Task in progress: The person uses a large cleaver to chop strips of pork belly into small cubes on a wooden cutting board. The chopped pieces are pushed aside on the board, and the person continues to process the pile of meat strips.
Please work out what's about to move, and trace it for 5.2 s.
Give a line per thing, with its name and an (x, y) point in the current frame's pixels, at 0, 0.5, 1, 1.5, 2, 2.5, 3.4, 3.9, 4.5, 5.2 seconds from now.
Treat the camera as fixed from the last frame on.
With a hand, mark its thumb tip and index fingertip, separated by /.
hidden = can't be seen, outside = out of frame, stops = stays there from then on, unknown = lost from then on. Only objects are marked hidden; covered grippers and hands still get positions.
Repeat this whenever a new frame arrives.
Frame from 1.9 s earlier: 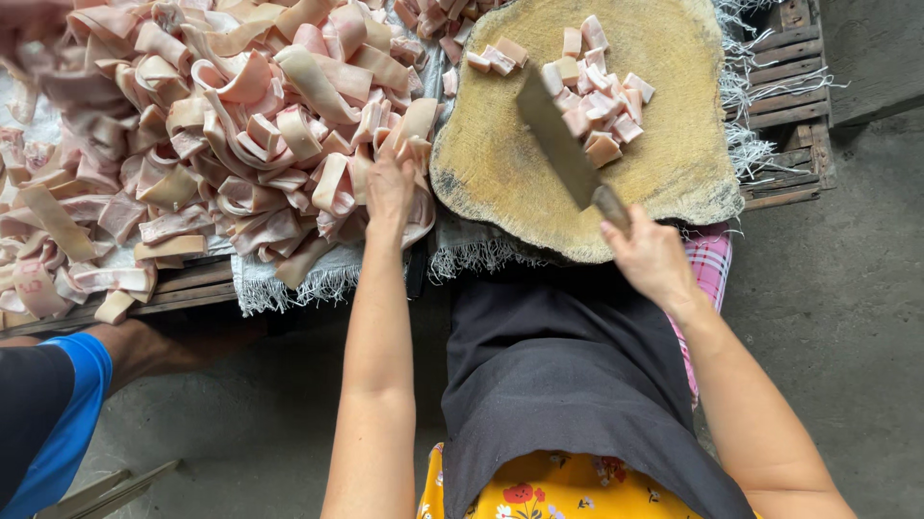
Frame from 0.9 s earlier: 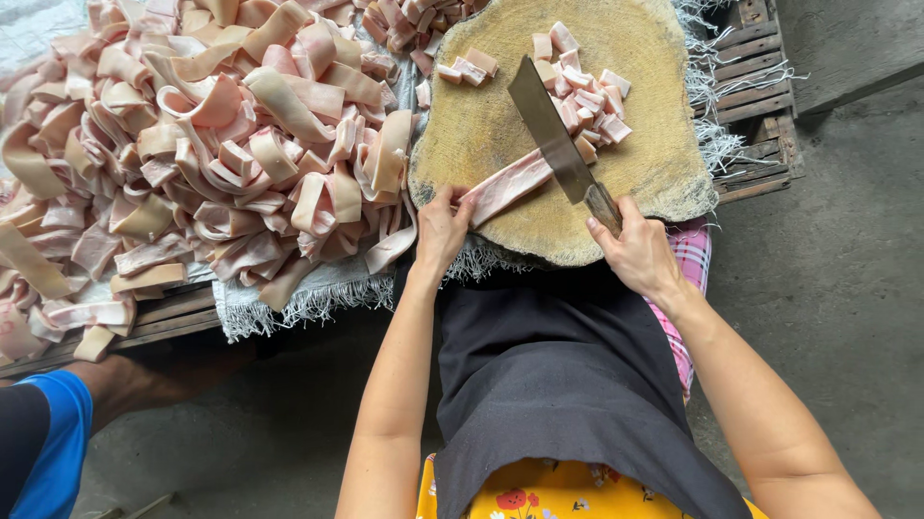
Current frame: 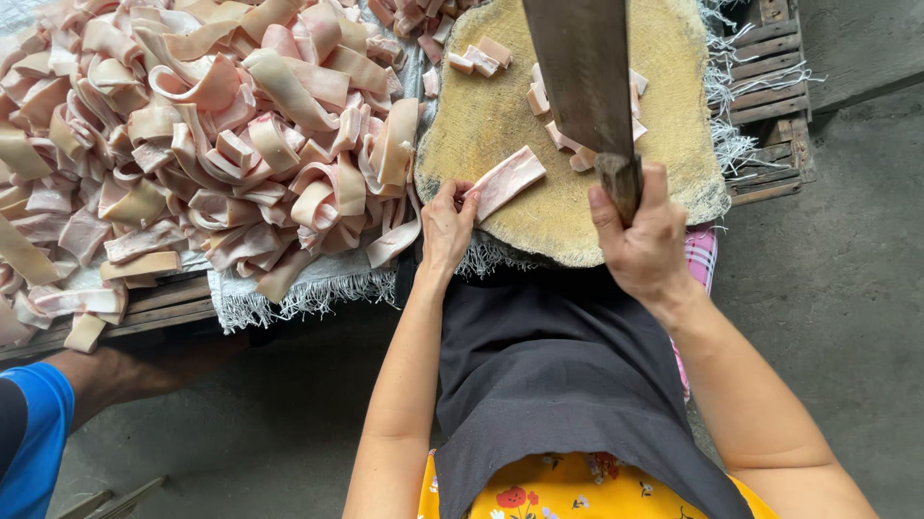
large steel cleaver: (589, 87) (558, 97) (513, 131) (610, 90) (548, 107) (523, 155) (512, 154) (611, 109) (642, 73) outside
heap of chopped pork cubes: (577, 112) (577, 112) (577, 112) (577, 112) (577, 112) (577, 112) (577, 112) (577, 112) (603, 67) outside
left hand: (475, 192)/(469, 188) (483, 190)/(480, 186) (465, 192)/(461, 186) (478, 186)/(475, 179) (480, 184)/(477, 177) (483, 179)/(477, 176) (466, 182)/(462, 169) (504, 187)/(498, 168) (606, 154)/(576, 91) outside
right hand: (596, 194)/(614, 186) (589, 197)/(608, 183) (549, 214)/(568, 197) (610, 192)/(632, 186) (585, 209)/(602, 199) (566, 234)/(586, 226) (550, 231)/(570, 217) (624, 193)/(621, 194) (617, 182)/(637, 181) (581, 42)/(587, 46)

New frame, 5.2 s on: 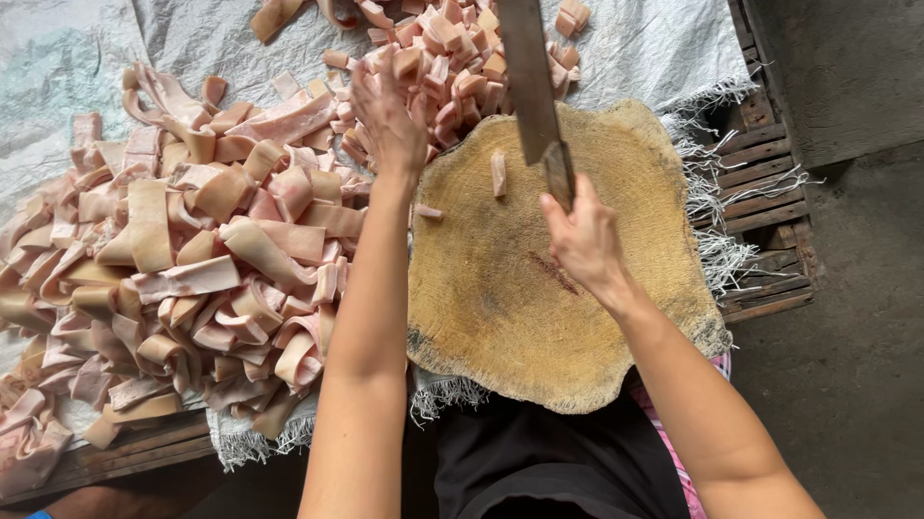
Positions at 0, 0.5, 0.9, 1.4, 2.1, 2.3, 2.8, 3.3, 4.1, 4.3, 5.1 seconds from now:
large steel cleaver: (534, 87) (593, 184) (591, 193) (600, 279) (566, 294) (559, 297) (612, 312) (674, 323) (504, 293) (499, 299) (506, 297)
pork belly strip: hidden (384, 262) (384, 262) (384, 262) (354, 257) (335, 282) (508, 281) (552, 293) (468, 321) stops
heap of chopped pork cubes: (422, 75) (425, 101) (425, 101) hidden hidden hidden hidden hidden hidden hidden hidden
left hand: (418, 97)/(388, 46) (417, 124)/(433, 99) (340, 213)/(316, 181) (371, 271)/(353, 254) (364, 316)/(361, 305) (331, 336)/(325, 329) (495, 402)/(506, 388) (527, 345)/(518, 322) (416, 372)/(410, 359) (415, 372)/(409, 362) (426, 363)/(422, 354)
right hand: (549, 198)/(556, 194) (596, 285)/(615, 278) (600, 293)/(616, 286) (622, 381)/(637, 365) (596, 382)/(618, 358) (589, 383)/(609, 359) (634, 409)/(646, 375) (684, 422)/(704, 403) (553, 402)/(571, 377) (545, 381)/(559, 362) (554, 400)/(569, 376)

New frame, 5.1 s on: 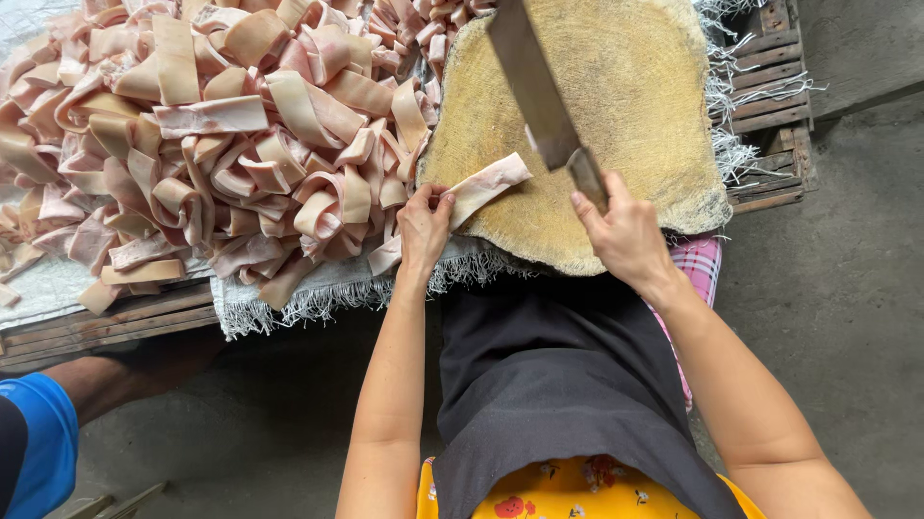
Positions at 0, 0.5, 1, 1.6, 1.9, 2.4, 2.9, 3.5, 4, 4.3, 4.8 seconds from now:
large steel cleaver: (541, 94) (524, 128) (503, 132) (506, 142) (538, 86) (520, 136) (525, 128) (513, 114) (604, 103) (624, 127) (532, 121)
pork belly strip: (484, 186) (482, 186) (481, 183) (480, 186) (486, 185) (503, 189) (500, 153) (527, 135) (527, 135) (568, 112) (518, 167)
left hand: (450, 194)/(445, 189) (455, 190)/(451, 186) (461, 187)/(457, 183) (466, 181)/(462, 180) (473, 181)/(468, 179) (489, 209)/(495, 166) (471, 160)/(467, 144) (465, 158)/(461, 137) (489, 142)/(485, 119) (539, 144)/(529, 136) (484, 171)/(477, 164)
right hand: (574, 196)/(589, 185) (562, 209)/(576, 206) (544, 213)/(558, 208) (545, 222)/(559, 218) (554, 200)/(569, 200) (557, 221)/(568, 214) (564, 217)/(578, 200) (557, 201)/(571, 194) (619, 211)/(633, 198) (630, 219)/(651, 210) (570, 224)/(588, 221)

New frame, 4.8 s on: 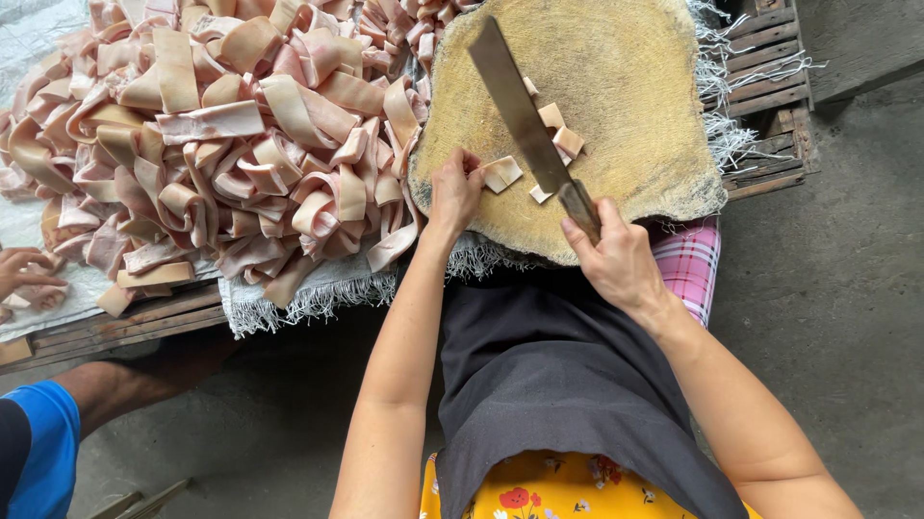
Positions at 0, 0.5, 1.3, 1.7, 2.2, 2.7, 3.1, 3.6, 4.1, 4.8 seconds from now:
large steel cleaver: (527, 118) (501, 144) (544, 154) (565, 144) (563, 139) (559, 140) (514, 95) (517, 117) (499, 124) (497, 122)
pork belly strip: (500, 173) (479, 185) hidden hidden hidden hidden hidden hidden hidden hidden
pork belly strip: hidden hidden (385, 130) (409, 123) (490, 187) (461, 190) (471, 186) (461, 194) stops
left hand: (482, 169)/(475, 162) (479, 169)/(478, 161) (380, 136)/(378, 131) (405, 120)/(396, 101) (436, 205)/(427, 194) (404, 217)/(401, 210) (418, 217)/(415, 205) (414, 220)/(413, 209) (424, 214)/(423, 201) (432, 206)/(431, 197)
right hand: (567, 223)/(586, 219) (544, 219)/(562, 204) (576, 229)/(597, 223) (586, 224)/(605, 223) (583, 224)/(605, 224) (582, 225)/(603, 220) (559, 205)/(576, 188) (555, 201)/(568, 185) (539, 201)/(557, 192) (543, 205)/(561, 201)

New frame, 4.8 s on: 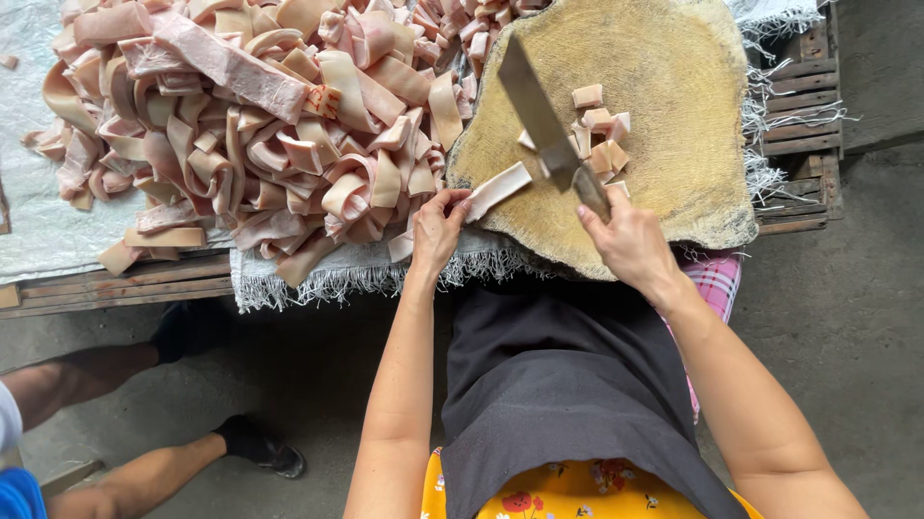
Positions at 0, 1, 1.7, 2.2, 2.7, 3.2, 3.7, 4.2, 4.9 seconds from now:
large steel cleaver: (546, 123) (520, 156) (510, 152) (502, 174) (595, 137) (598, 132) (560, 93) (551, 114) (565, 88)
pork belly strip: (445, 108) (445, 108) (445, 108) (445, 108) (440, 86) (520, 112) (503, 192) stops
left hand: (466, 200)/(464, 191) (484, 181)/(481, 177) (490, 184)/(484, 171) (416, 124)/(416, 125) (441, 96)/(422, 85) (482, 134)/(492, 131) (462, 211)/(456, 198) (466, 207)/(462, 201) (477, 196)/(472, 194)
right hand: (582, 209)/(598, 207) (565, 239)/(578, 229) (562, 227)/(574, 224) (547, 253)/(562, 245) (609, 221)/(628, 226) (608, 219)/(627, 222) (597, 217)/(615, 202) (588, 217)/(605, 208) (585, 209)/(605, 204)

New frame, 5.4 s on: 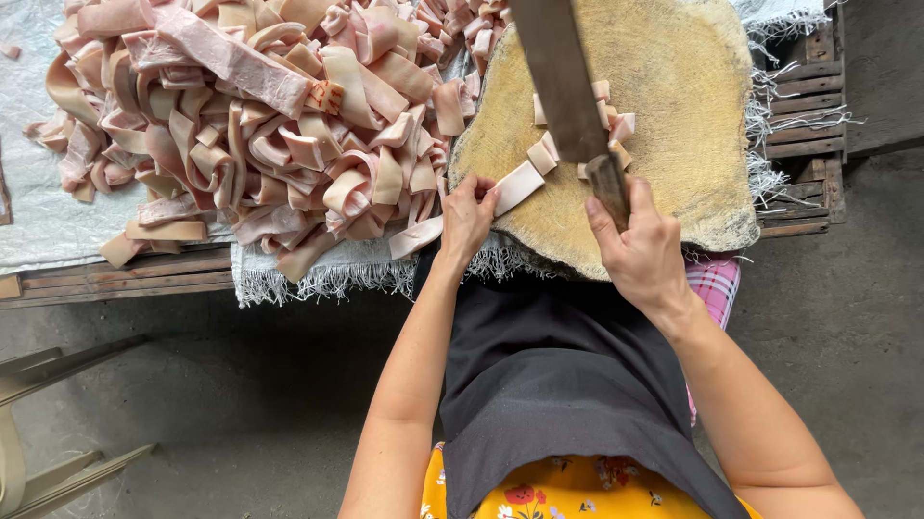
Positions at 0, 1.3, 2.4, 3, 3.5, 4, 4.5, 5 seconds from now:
large steel cleaver: (567, 89) (533, 124) (603, 138) (579, 141) (534, 135) (523, 132) (539, 93) (579, 87)
pork belly strip: (416, 236) (433, 219) (540, 174) (491, 181) (483, 185) (493, 177) (505, 176) (516, 178)
left hand: (496, 189)/(490, 186) (416, 208)/(409, 193) (501, 197)/(502, 161) (436, 200)/(435, 191) (433, 200)/(429, 192) (450, 194)/(446, 186) (467, 188)/(464, 179) (484, 189)/(481, 181)
right hand: (594, 208)/(610, 195) (571, 232)/(584, 218) (615, 224)/(635, 225) (606, 223)/(624, 208) (568, 214)/(589, 200) (556, 212)/(578, 195) (568, 206)/(583, 200) (587, 203)/(606, 199)

